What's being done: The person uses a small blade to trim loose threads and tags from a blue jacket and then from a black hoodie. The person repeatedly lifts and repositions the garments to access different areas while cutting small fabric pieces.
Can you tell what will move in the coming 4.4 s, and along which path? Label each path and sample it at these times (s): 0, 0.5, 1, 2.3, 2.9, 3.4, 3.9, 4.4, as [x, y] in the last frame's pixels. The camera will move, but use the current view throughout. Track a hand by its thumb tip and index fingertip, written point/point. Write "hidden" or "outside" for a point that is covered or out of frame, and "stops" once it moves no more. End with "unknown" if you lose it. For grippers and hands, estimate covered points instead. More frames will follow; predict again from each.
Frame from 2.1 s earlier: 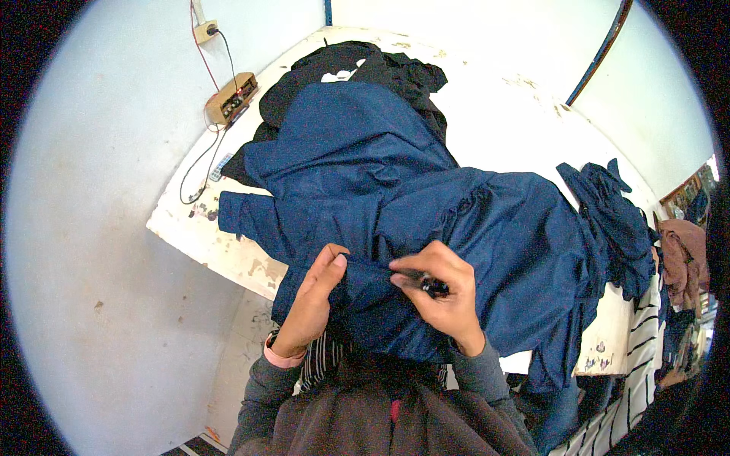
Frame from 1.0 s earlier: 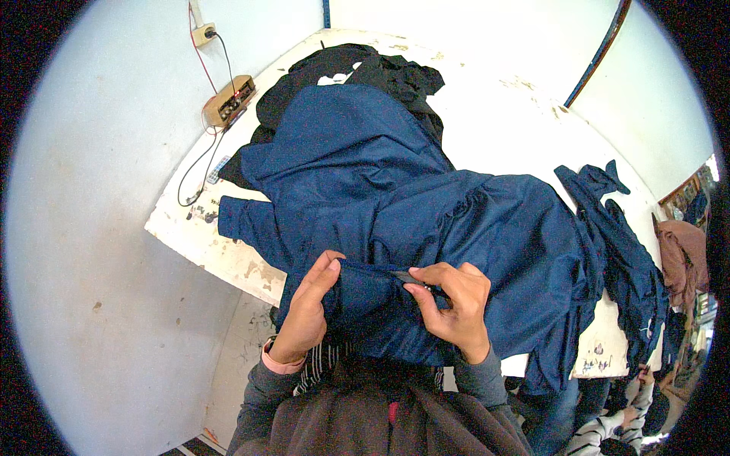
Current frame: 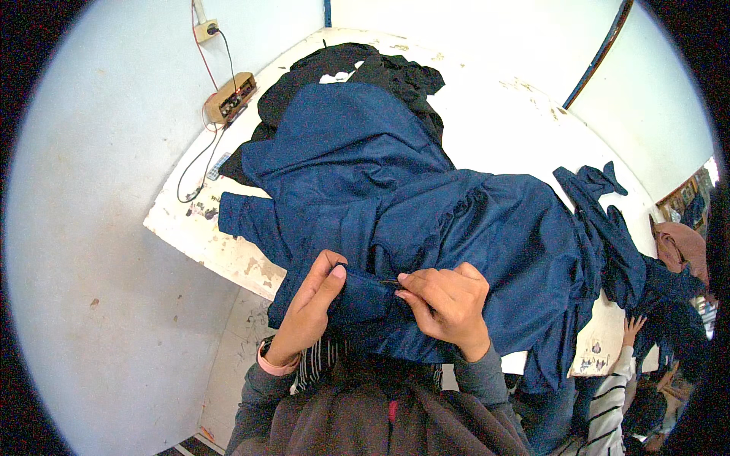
navy blue jacket: [399, 226] [395, 229] [390, 232] [395, 227] [399, 231] [382, 218] [366, 227] [373, 221]
small black thread snips: [397, 283] [429, 298] [392, 327] [452, 320] [559, 120] [524, 283] [509, 296] [595, 178]
left hand: [341, 267]/[348, 268] [348, 278]/[345, 275] [330, 346]/[323, 343] [319, 243]/[322, 217] [272, 266]/[275, 238] [140, 222]/[143, 224] [157, 251]/[156, 257] [252, 232]/[263, 223]
right hand: [399, 292]/[402, 281] [406, 287]/[407, 280] [403, 312]/[401, 312] [413, 327]/[433, 316] [533, 111]/[535, 101] [527, 265]/[528, 259] [515, 276]/[517, 275] [590, 183]/[601, 175]

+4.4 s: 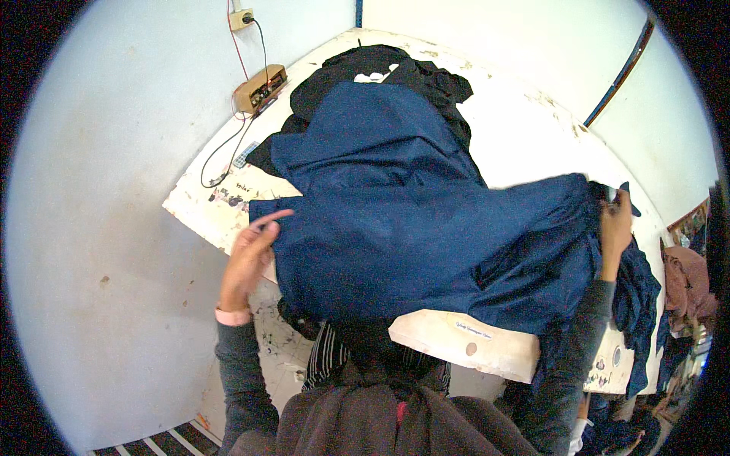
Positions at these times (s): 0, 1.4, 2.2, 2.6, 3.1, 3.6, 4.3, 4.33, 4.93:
navy blue jacket: [399, 222] [413, 218] [416, 215] [402, 217] [420, 212] stops
small black thread snips: [610, 196] [415, 283] [522, 126] [476, 189] [419, 305] [460, 299] [453, 299] [453, 299] [446, 295]
left hand: [278, 223]/[288, 215] [389, 289]/[397, 257] [394, 331]/[378, 332] [339, 235]/[353, 229] [361, 236]/[375, 239] [373, 236]/[387, 235] [395, 260]/[392, 243] [395, 262]/[393, 243] [393, 262]/[392, 232]
right hand: [605, 201]/[616, 194] [399, 285]/[414, 282] [501, 116]/[503, 126] [447, 184]/[455, 189] [411, 295]/[408, 275] [438, 300]/[457, 284] [433, 300]/[452, 286] [432, 300]/[451, 285] [428, 295]/[442, 286]

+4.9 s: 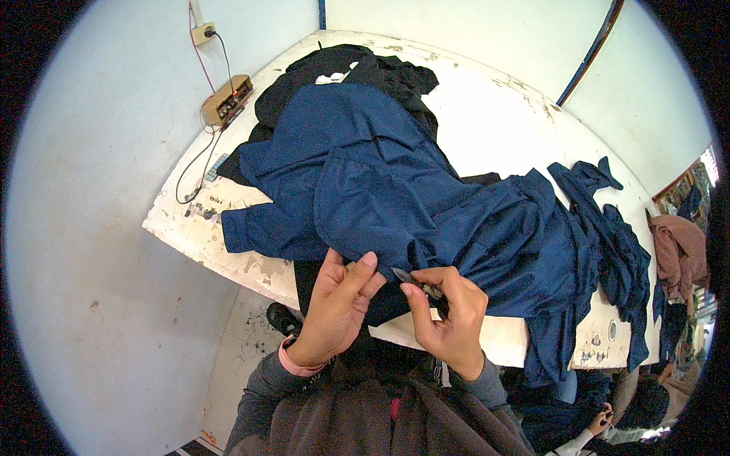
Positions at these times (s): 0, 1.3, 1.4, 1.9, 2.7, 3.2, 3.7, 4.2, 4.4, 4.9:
navy blue jacket: [388, 205] [349, 196] [351, 197] [355, 200] [353, 199] [350, 200] [337, 202] stops
small black thread snips: [420, 285] [543, 248] [529, 255] [527, 264] [488, 279] [374, 287] [330, 268] [333, 270] [330, 269] [361, 290]
left hand: [362, 257]/[360, 228] [160, 193]/[171, 189] [170, 204]/[185, 202] [310, 256]/[310, 240] [280, 258]/[295, 255] [297, 259]/[301, 262] [293, 267]/[300, 269] stops
right hand: [401, 287]/[415, 277] [552, 259]/[545, 237] [536, 263]/[529, 244] [530, 271]/[524, 251] [466, 283]/[475, 268] [357, 295]/[363, 274] [320, 275]/[328, 262] [322, 273]/[334, 268] [323, 274]/[334, 268] [337, 294]/[330, 283]

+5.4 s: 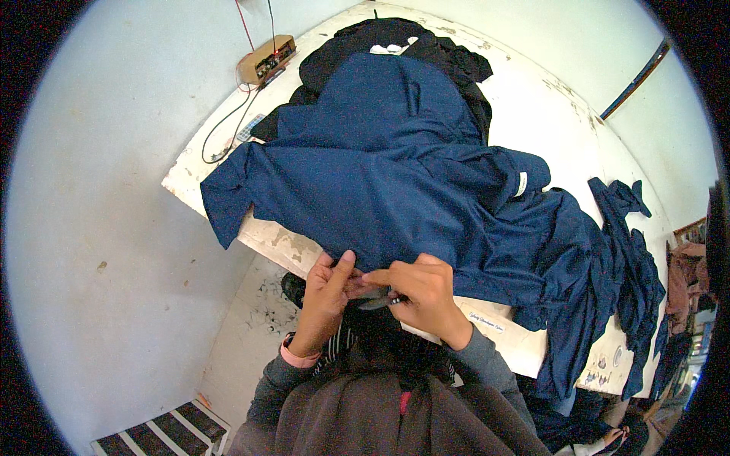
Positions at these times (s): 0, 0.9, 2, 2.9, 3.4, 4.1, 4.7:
navy blue jacket: [397, 188] [398, 191] [408, 195] [419, 205] [429, 218] [414, 217] [422, 233]
small black thread snips: [384, 301] [402, 282] [438, 330] [492, 352] [532, 366] [526, 170] [524, 205]
left hand: [347, 252]/[349, 255] [343, 254]/[346, 250] [206, 154]/[212, 151] [344, 244]/[356, 187] [385, 308]/[415, 286] [391, 319]/[407, 269] [429, 206]/[428, 202]
right hand: [391, 296]/[367, 276] [391, 287]/[405, 275] [450, 324]/[445, 318] [488, 384]/[485, 357] [506, 390]/[515, 352] [505, 167]/[499, 166] [496, 203]/[487, 204]

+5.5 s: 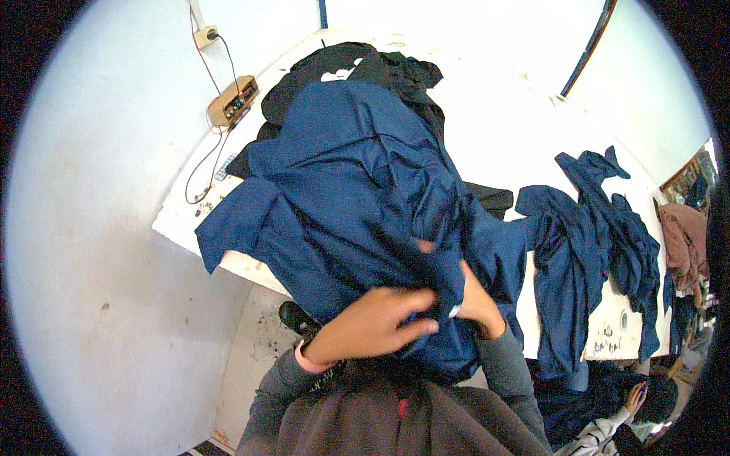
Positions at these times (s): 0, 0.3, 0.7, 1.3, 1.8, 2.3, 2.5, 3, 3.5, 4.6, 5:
navy blue jacket: [371, 217] [387, 235] [506, 366] hidden hidden hidden hidden hidden hidden hidden hidden
small black thread snips: hidden hidden hidden hidden [395, 286] [440, 359] [450, 292] [396, 170] [516, 182] [427, 383] [535, 280]
black hoodie with white flowers: [299, 80] [299, 80] [299, 80] [352, 158] [341, 190] [341, 205] [345, 211] [342, 220] [360, 214] [382, 220] [392, 235]
left hand: [423, 329]/[420, 312] [401, 299]/[412, 278] [383, 210]/[370, 167] [330, 191]/[329, 179] [396, 367]/[407, 351] [342, 249]/[340, 212] [345, 270]/[374, 254] [284, 334]/[287, 330] [233, 266]/[240, 246] [465, 265]/[470, 211] [323, 154]/[319, 157]
right hand: [418, 309]/[414, 250] [466, 377]/[456, 363] [476, 387]/[474, 385] [480, 357]/[469, 367] [378, 299]/[369, 274] [429, 377]/[407, 371] [430, 304]/[424, 287] [403, 178]/[388, 158] [494, 185]/[499, 175] [411, 400]/[415, 382] [531, 288]/[522, 247]

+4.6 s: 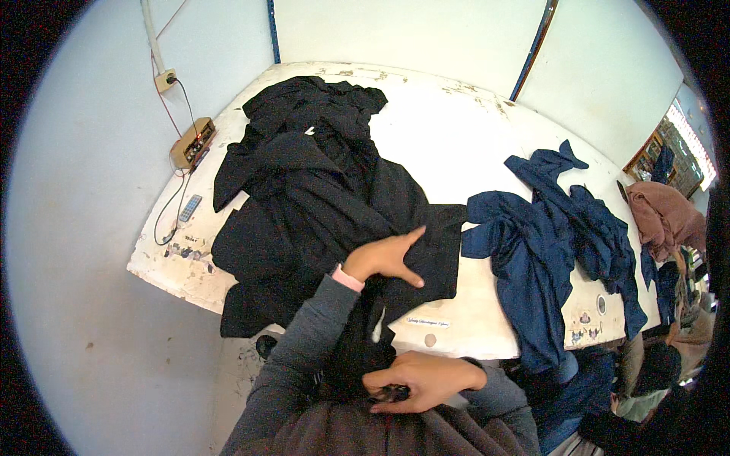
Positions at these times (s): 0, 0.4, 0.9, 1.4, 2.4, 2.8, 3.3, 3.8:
small black thread snips: [390, 394] [488, 283] [547, 3] [469, 265] [390, 294] [345, 264] [350, 293] [348, 270]
black hoodie with white flowers: [331, 245] [339, 258] [333, 139] [343, 217] [338, 230] [333, 229] stops
left hand: [422, 279]/[422, 227] [271, 189]/[270, 191] [156, 54]/[144, 43] [225, 249]/[218, 234] [312, 276]/[319, 266] [313, 283]/[317, 269] [312, 283]/[322, 272] [309, 281]/[319, 266]
right hand: [375, 411]/[378, 394] [486, 291]/[470, 254] [544, 12]/outside [453, 280]/[460, 258] [380, 302]/[381, 281] [354, 271]/[348, 253] [352, 289]/[343, 276] [352, 275]/[350, 259]

